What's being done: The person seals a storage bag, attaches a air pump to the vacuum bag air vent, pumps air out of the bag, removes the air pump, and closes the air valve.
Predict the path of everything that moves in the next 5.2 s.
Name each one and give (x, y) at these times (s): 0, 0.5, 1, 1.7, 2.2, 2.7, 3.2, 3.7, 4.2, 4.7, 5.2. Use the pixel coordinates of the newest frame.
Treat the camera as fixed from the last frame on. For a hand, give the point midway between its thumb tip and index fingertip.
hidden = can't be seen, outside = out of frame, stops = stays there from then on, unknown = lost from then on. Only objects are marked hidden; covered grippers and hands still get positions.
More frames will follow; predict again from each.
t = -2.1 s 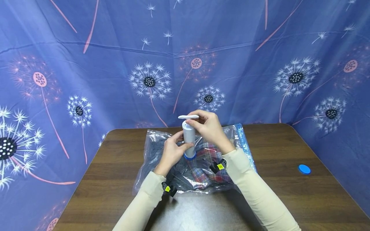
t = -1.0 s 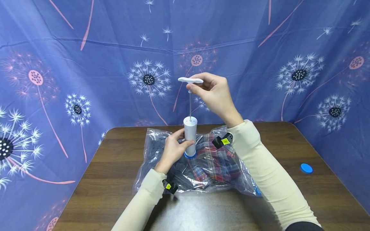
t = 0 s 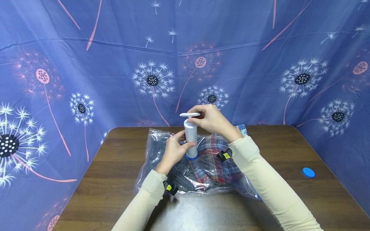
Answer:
right hand: (190, 119) (191, 119) (192, 115) (190, 93) (190, 118) (188, 120) (189, 120) (190, 114) (186, 85) (187, 113) (188, 121)

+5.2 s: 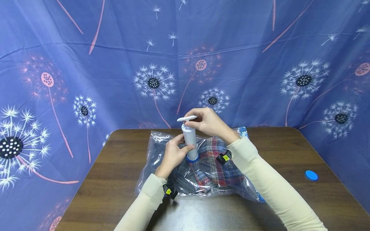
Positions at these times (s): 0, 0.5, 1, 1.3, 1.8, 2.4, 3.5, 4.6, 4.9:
right hand: (188, 122) (187, 123) (191, 123) (190, 116) (191, 92) (190, 125) (191, 125) (193, 90) (191, 118)

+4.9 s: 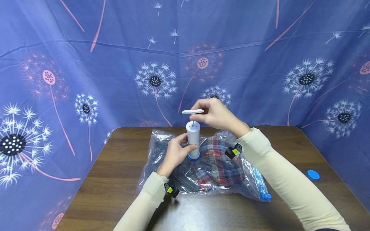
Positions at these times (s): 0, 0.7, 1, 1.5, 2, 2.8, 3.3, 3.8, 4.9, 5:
right hand: (193, 117) (190, 123) (192, 122) (194, 122) (196, 115) (195, 110) (195, 122) stops

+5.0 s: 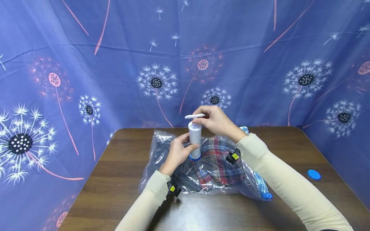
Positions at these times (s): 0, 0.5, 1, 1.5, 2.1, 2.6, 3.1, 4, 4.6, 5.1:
right hand: (195, 120) (196, 87) (193, 119) (193, 123) (194, 124) (194, 124) (192, 101) (191, 122) (192, 124) (195, 123)

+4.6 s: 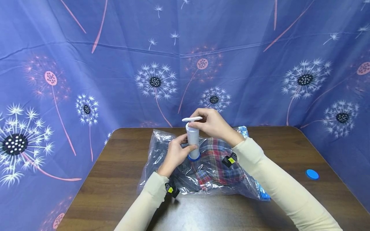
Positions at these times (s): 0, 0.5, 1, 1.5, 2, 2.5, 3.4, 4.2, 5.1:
right hand: (192, 124) (195, 123) (193, 122) (198, 90) (198, 94) (195, 123) (196, 124) (196, 123) (195, 85)

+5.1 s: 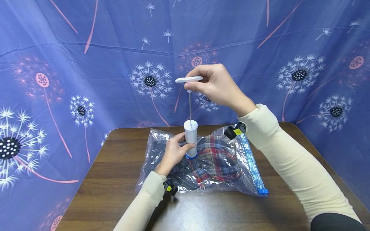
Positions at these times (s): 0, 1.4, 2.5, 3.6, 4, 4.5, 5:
right hand: (189, 83) (189, 122) (189, 122) (188, 83) (188, 118) (188, 123) (188, 122)

